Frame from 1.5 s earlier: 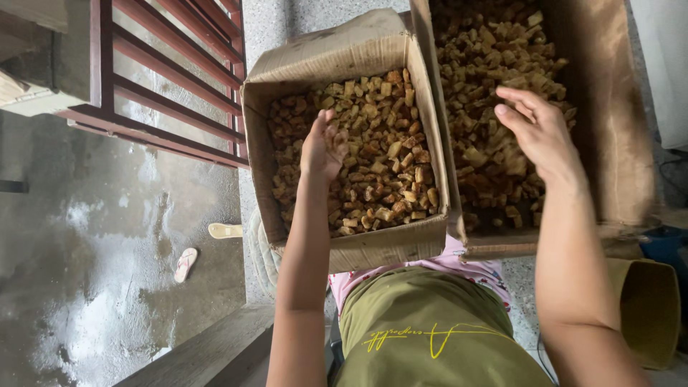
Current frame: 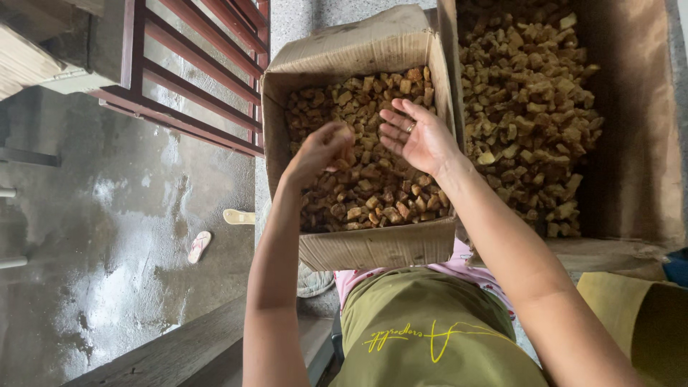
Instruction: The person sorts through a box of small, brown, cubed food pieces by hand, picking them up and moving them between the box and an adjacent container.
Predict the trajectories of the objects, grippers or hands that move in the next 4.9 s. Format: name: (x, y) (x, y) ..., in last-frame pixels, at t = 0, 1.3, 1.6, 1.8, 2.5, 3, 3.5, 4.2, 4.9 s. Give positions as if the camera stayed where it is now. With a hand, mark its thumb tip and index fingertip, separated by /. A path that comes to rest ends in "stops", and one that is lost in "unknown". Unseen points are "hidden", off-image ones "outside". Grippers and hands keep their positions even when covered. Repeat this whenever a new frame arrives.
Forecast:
handful of brown food cubes: (342, 154) (391, 132) (397, 140) (402, 129) (399, 134) (401, 134) (409, 131) (409, 128) (447, 115)
left hand: (348, 136)/(353, 128) (324, 111)/(359, 120) (380, 116)/(390, 101) (335, 108)/(344, 105) (367, 104)/(371, 105) (379, 116)/(383, 101) (356, 129)/(370, 105) (343, 126)/(343, 96) (339, 125)/(335, 113)
right hand: (405, 104)/(398, 104) (403, 109)/(387, 112) (407, 106)/(380, 120) (423, 97)/(388, 107) (419, 113)/(386, 112) (422, 113)/(390, 114) (429, 110)/(397, 111) (423, 103)/(396, 103) (461, 77)/(443, 97)

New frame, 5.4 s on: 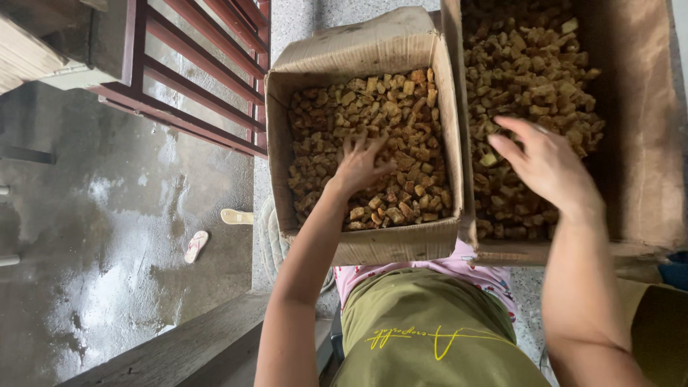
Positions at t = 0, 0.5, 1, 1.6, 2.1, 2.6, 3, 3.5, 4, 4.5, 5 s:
left hand: (398, 165)/(388, 132) (376, 205)/(362, 189) (399, 143)/(398, 95) (360, 95)/(376, 91) (321, 97)/(353, 88) (325, 84)/(366, 69) (368, 225)/(340, 175) (358, 118)/(364, 112) (363, 99)/(389, 94) (371, 105)/(386, 92) (380, 106)/(387, 85)
right hand: (493, 143)/(497, 120) (403, 113)/(397, 113) (431, 88)/(391, 97) (432, 94)/(398, 103) (415, 105)/(396, 118) (422, 101)/(397, 109) (423, 95)/(410, 101) (434, 93)/(414, 97) (427, 101)/(402, 106) (433, 93)/(395, 108) (427, 96)/(386, 107)

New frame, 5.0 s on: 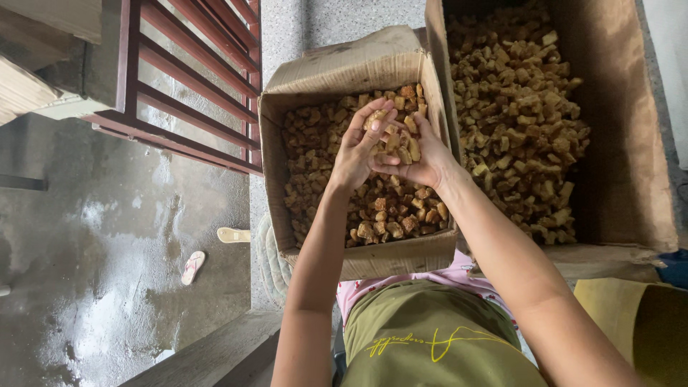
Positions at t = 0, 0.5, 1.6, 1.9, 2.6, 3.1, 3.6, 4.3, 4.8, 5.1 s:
handful of brown food cubes: (397, 141) (408, 138) (544, 136) hidden hidden hidden hidden hidden hidden hidden
handful of brown food cubes: hidden hidden hidden hidden (345, 159) (386, 131) (384, 138) (410, 133) (406, 135) (414, 131)
left hand: (372, 121)/(378, 100) (334, 117)/(353, 109) (337, 114)/(351, 115) (387, 142)/(375, 127) (358, 162)/(359, 148) (358, 110)/(374, 117) (370, 123)/(386, 119) (344, 113)/(362, 113) (380, 108)/(386, 96) (337, 117)/(346, 106)
right hand: (418, 110)/(378, 122) (426, 114)/(394, 117) (571, 104)/(538, 116) (507, 152)/(510, 133) (408, 117)/(405, 115) (420, 110)/(388, 114) (407, 115)/(396, 116) (426, 111)/(406, 121) (423, 110)/(394, 116) (431, 105)/(403, 104)

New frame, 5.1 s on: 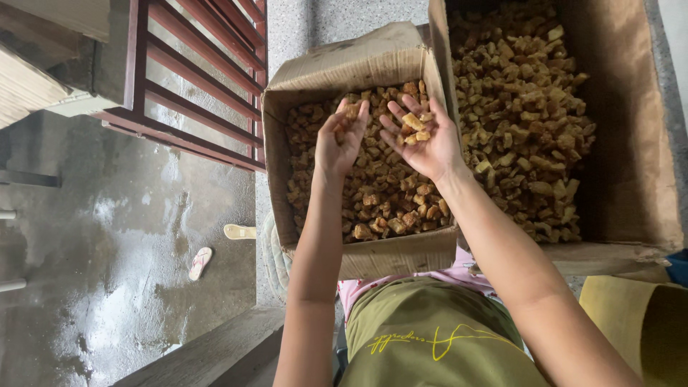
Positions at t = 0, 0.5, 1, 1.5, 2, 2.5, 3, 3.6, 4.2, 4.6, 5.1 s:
handful of brown food cubes: (416, 127) (421, 131) (418, 135) (408, 142) (414, 138) (405, 135) (416, 133) (407, 134) stops
left hand: (338, 113)/(347, 102) (374, 115)/(385, 104) (356, 113)/(359, 95) (360, 109)/(374, 97) (353, 122)/(346, 89) (377, 119)/(372, 96) (389, 211)/(382, 188) (401, 122)/(404, 108) (387, 122)/(388, 106) (382, 134)/(387, 99) (371, 120)/(374, 102)
right hand: (433, 100)/(405, 99) (442, 108)/(404, 111) (440, 98)/(402, 104) (431, 107)/(392, 116) (429, 104)/(396, 114) (433, 103)/(392, 111) (433, 100)/(408, 112) (432, 103)/(389, 106) (423, 103)/(392, 109) (422, 109)/(392, 112) (430, 102)/(396, 107)

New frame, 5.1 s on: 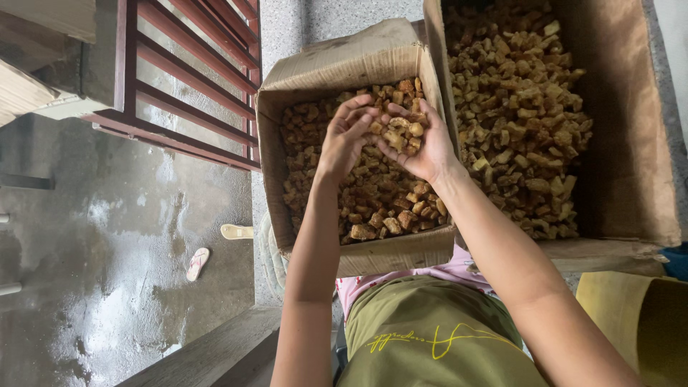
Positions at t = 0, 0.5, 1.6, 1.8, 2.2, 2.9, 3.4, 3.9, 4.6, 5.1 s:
handful of brown food cubes: (401, 132) (410, 133) (406, 133) (459, 121) (526, 205) hidden hidden hidden hidden hidden
left hand: (365, 119)/(368, 101) (401, 133)/(404, 108) (337, 107)/(335, 96) (340, 110)/(338, 100) (343, 105)/(338, 94) (393, 136)/(378, 89) (396, 178)/(393, 149) (367, 192)/(360, 171) (345, 93)/(354, 97) (368, 133)/(373, 124)
right hand: (425, 100)/(390, 106) (425, 106)/(394, 110) (423, 100)/(397, 105) (476, 81)/(455, 92) (546, 164)/(528, 145) (413, 106)/(408, 115) (411, 106)/(408, 112) (408, 111)/(407, 114) (412, 105)/(386, 107) (399, 113)/(388, 104)

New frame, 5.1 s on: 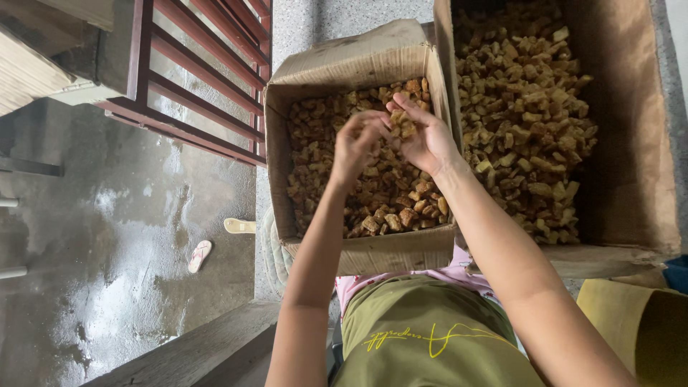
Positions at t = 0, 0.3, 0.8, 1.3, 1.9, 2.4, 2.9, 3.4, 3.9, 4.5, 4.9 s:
handful of brown food cubes: (403, 125) (401, 122) (412, 133) (407, 131) (407, 138) (405, 133) (419, 128) (415, 125) (407, 128) stops
left hand: (374, 127)/(380, 118) (397, 139)/(394, 124) (389, 131)/(391, 121) (356, 123)/(360, 97) (403, 100)/(413, 82) (388, 93)/(382, 70) (370, 190)/(356, 160) (348, 153)/(344, 151) (392, 103)/(403, 88) (332, 96)/(347, 88) (363, 109)/(372, 94)
right hand: (406, 108)/(396, 98) (419, 97)/(395, 101) (426, 93)/(393, 106) (419, 105)/(400, 107) (432, 95)/(397, 108) (424, 95)/(391, 103) (426, 100)/(411, 99) (429, 95)/(403, 97) (428, 97)/(398, 103) (424, 98)/(394, 102) (426, 104)/(389, 107)

